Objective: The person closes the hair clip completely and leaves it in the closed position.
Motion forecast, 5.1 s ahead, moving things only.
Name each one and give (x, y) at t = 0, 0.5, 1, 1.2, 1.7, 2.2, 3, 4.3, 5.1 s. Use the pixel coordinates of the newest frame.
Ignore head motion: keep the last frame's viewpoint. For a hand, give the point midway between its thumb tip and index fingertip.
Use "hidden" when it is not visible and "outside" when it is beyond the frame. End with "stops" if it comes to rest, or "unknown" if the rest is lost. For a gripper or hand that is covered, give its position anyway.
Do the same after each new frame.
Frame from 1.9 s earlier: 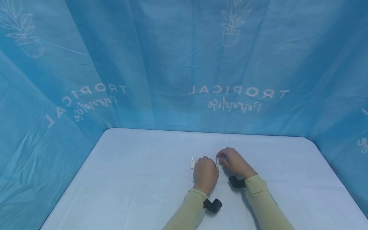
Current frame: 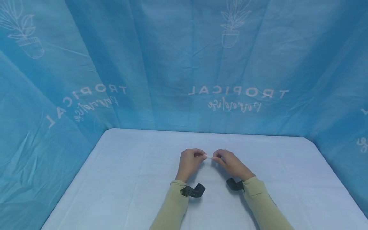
left hand: (206, 156) (207, 156) (207, 156) (207, 155) (207, 155) (207, 155) (207, 155) (209, 157) (214, 160)
right hand: (214, 160) (213, 160) (214, 157) (214, 157) (214, 156) (215, 155) (215, 156) (218, 152) (218, 150)

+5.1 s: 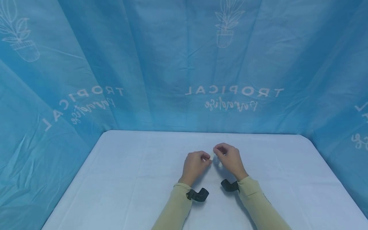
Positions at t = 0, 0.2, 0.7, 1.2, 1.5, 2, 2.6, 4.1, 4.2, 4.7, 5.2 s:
cream snap hair clip: (212, 156) (213, 156) (211, 157) (207, 157) (204, 159) (201, 161) stops
left hand: (211, 160) (212, 161) (211, 161) (206, 160) (204, 160) (201, 162) (199, 161) (199, 162) (199, 162) (200, 162) (204, 160)
right hand: (215, 149) (215, 149) (213, 150) (209, 154) (207, 157) (203, 159) (203, 160) (203, 160) (204, 159) (214, 152) (223, 150)

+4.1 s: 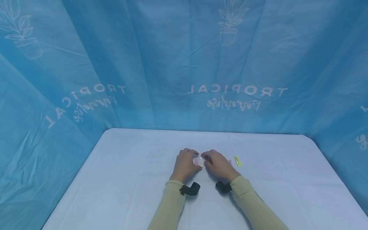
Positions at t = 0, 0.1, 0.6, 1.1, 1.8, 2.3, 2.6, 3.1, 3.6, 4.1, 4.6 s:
left hand: (200, 161) (200, 161) (202, 161) (205, 159) (213, 160) (219, 163) (222, 163) (223, 164) (223, 164) (220, 166) (220, 167)
right hand: (204, 159) (206, 158) (215, 151) (225, 149) (229, 153) (229, 155) (230, 155) (230, 158) (229, 159) (227, 159) (225, 159)

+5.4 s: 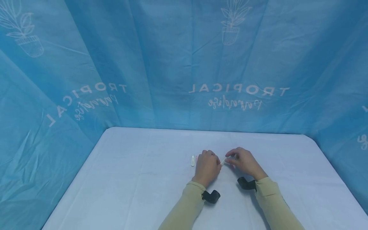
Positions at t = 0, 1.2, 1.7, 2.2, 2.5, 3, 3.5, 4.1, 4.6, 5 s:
cream snap hair clip: (223, 162) (219, 155) stops
left hand: (221, 165) (216, 155) (214, 154) (215, 155) stops

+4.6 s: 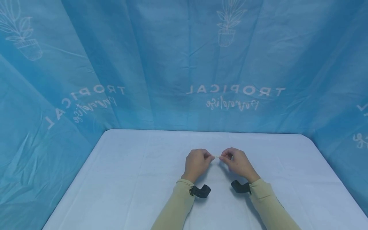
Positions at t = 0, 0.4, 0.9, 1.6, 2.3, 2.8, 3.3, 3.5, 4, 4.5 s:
left hand: (213, 157) (213, 158) (213, 158) (214, 157) (215, 160) (217, 162) (220, 164) (220, 164) (217, 165) (213, 164)
right hand: (222, 157) (222, 158) (222, 158) (223, 157) (223, 155) (223, 154) (223, 153) (223, 153) (218, 155) (214, 155)

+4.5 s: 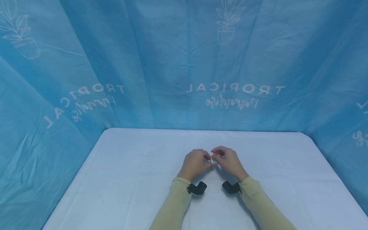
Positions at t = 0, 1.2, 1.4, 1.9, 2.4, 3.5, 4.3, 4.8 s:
cream snap hair clip: (212, 160) (204, 158) stops
left hand: (213, 163) (205, 160) (204, 160) (204, 159) (205, 160) (212, 158) (222, 161) (226, 164)
right hand: (213, 154) (206, 155) (206, 155) (207, 157) (208, 156) (224, 147) (231, 150) (231, 155)

